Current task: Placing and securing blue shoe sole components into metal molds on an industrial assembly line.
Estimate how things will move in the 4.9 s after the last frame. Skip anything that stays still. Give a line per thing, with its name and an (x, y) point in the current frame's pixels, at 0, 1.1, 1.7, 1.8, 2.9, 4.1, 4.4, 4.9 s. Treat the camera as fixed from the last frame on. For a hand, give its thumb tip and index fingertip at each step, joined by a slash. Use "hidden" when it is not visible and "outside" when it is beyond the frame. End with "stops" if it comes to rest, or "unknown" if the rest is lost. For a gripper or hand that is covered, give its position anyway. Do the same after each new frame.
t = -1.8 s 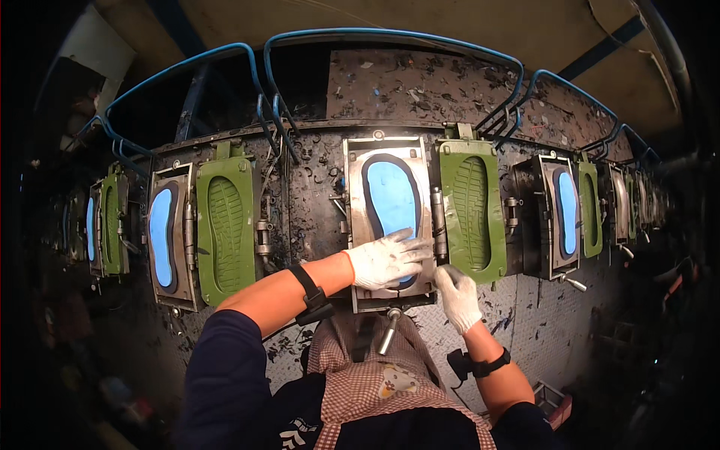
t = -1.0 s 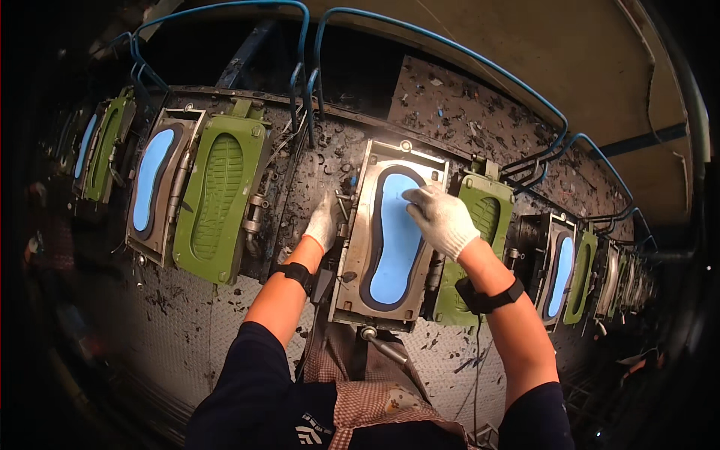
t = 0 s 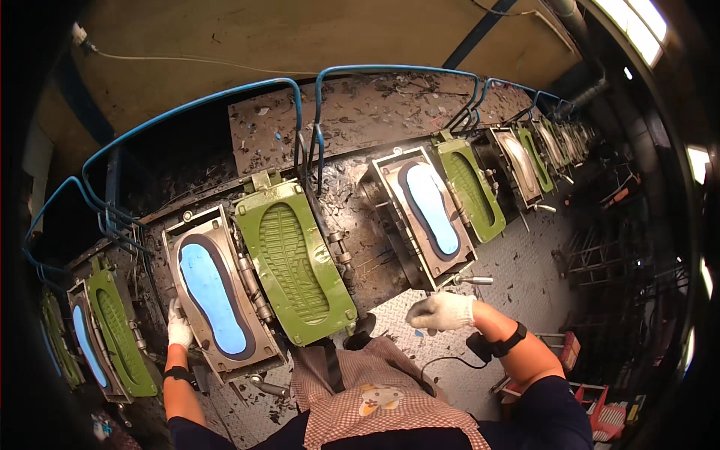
steel mold crank handle: (478, 280) (455, 282) (456, 282) (456, 282) (454, 295) (465, 281) stops
left hand: (186, 309)/(180, 298) (426, 207)/(411, 184) (406, 170)/(397, 160) (407, 170)/(398, 161) (428, 193)/(420, 178) (419, 193)/(402, 177) (403, 177)/(391, 168) (379, 183)/(366, 170)
right hand: (411, 326)/(412, 324) (462, 285)/(457, 275) (494, 269)/(488, 263) (494, 270)/(488, 264) (446, 300)/(445, 303) (499, 245)/(494, 250) (510, 243)/(504, 247) (535, 208)/(536, 198)

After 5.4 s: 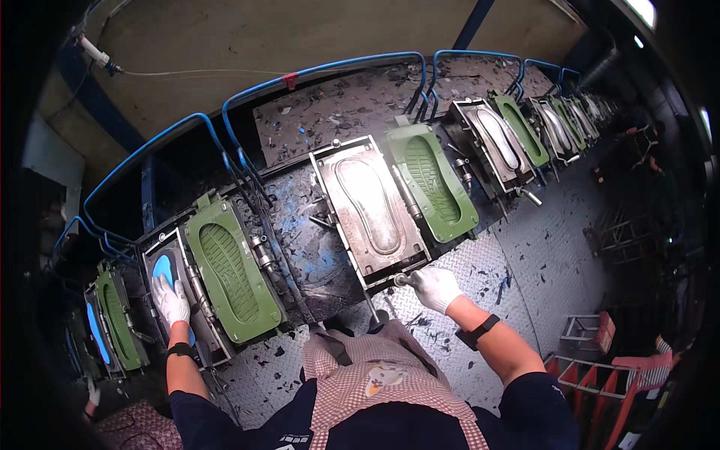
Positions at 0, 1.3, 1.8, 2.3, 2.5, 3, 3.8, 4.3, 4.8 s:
steel mold crank handle: (411, 280) (459, 278) (418, 289) hidden hidden hidden hidden hidden hidden
left hand: (176, 285)/(160, 276) (196, 318)/(192, 302) (149, 252)/(144, 244) (510, 305)/(508, 292) (494, 299)/(488, 292) (529, 259)/(524, 259) (582, 205)/(577, 209) (587, 194)/(580, 196) (599, 174)/(594, 174)
right hand: (414, 283)/(417, 284) (446, 281)/(451, 279) (435, 297)/(442, 289) (487, 390)/(487, 393) (507, 382)/(503, 386) (523, 363)/(517, 367) (593, 300)/(591, 305) (616, 236)/(614, 241) (612, 237)/(610, 241)

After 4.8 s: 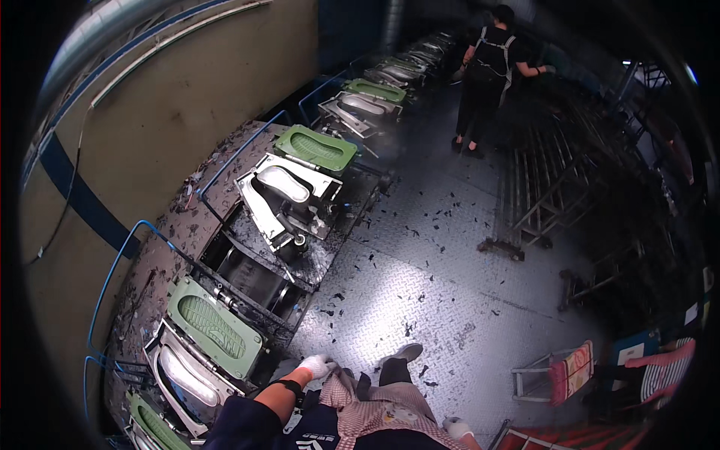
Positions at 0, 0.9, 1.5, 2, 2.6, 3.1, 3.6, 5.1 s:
left hand: (336, 363)/(331, 360) (368, 272)/(369, 271) (403, 213)/(397, 214) (411, 220)/(401, 223) (420, 208)/(414, 212) (424, 200)/(419, 205) (422, 197)/(422, 201) (433, 182)/(432, 186)
right hand: (442, 424)/(446, 423) (476, 308)/(476, 315) (470, 303)/(467, 309) (492, 284)/(488, 291) (492, 276)/(489, 282) (495, 277)/(491, 283) (498, 284)/(496, 287) (511, 264)/(508, 267)

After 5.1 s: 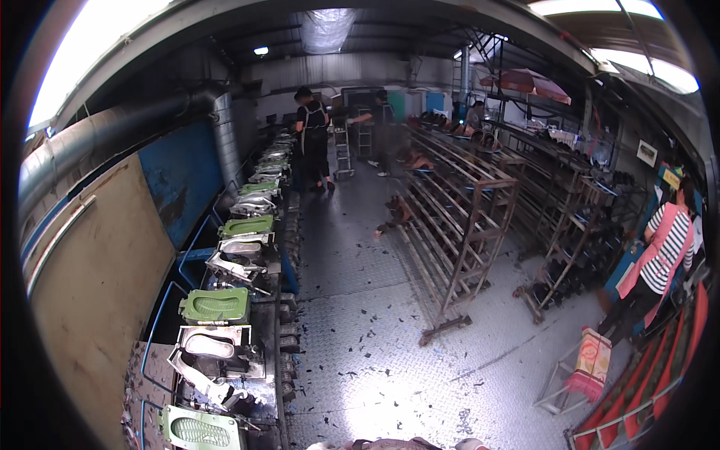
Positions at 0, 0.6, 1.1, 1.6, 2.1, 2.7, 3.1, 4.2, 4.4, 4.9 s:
left hand: (335, 449)/(337, 446) (335, 446)/(335, 443) (338, 442)/(339, 439) (342, 433)/(342, 432) (339, 427)/(338, 426) (337, 420)/(339, 419) (345, 411)/(344, 414) (354, 383)/(359, 386) (345, 372)/(349, 377) (329, 335)/(326, 340)
right hand: outside/(457, 449) (460, 445)/(459, 445) (462, 441)/(462, 441) (467, 436)/(466, 436) (463, 428)/(463, 429) (457, 423)/(458, 427) (465, 420)/(465, 425) (471, 369)/(472, 375) (461, 362)/(462, 368) (418, 333)/(424, 339)

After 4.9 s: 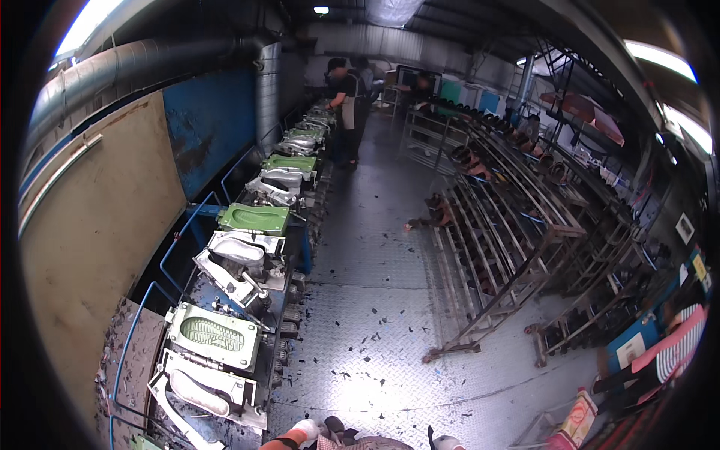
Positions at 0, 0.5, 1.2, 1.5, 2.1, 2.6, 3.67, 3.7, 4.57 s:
left hand: (327, 430)/(324, 427) (317, 395)/(316, 394) (323, 352)/(322, 355) (353, 309)/(348, 312) (342, 258)/(340, 263) (341, 218)/(339, 222) (351, 168)/(349, 173) (350, 167)/(349, 172) (350, 132)/(347, 136)
right hand: (428, 442)/(431, 445) (414, 402)/(418, 404) (420, 353)/(422, 359) (442, 324)/(443, 330) (415, 289)/(418, 297) (401, 234)/(402, 240) (400, 195)/(401, 196) (400, 196)/(400, 197) (375, 152)/(377, 154)

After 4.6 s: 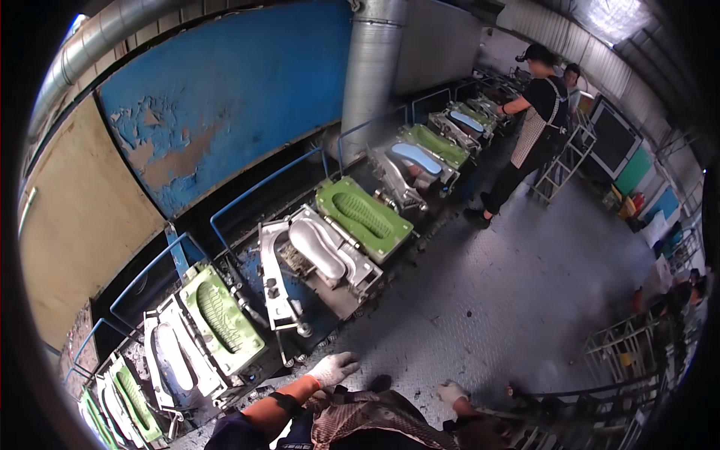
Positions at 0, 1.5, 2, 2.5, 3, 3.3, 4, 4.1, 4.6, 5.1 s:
hinged metal mold frame: (397, 182) (393, 177) (411, 175) (414, 168) stops
left hand: (356, 366)/(354, 360) (414, 203)/(395, 206) (438, 189)/(408, 196) (429, 178)/(424, 174) (442, 186)/(435, 174) (440, 187)/(435, 174) (443, 185)/(439, 171) (442, 187)/(438, 171) (368, 201)/(378, 201) (437, 179)/(430, 170)
right hand: (434, 385)/(435, 387) (399, 165)/(394, 164) (401, 148)/(395, 141) (430, 171)/(428, 171) (401, 160)/(395, 154) (394, 163)/(391, 159) (459, 199)/(459, 202) (461, 203)/(463, 204) (461, 197)/(459, 195) (430, 175)/(430, 178)

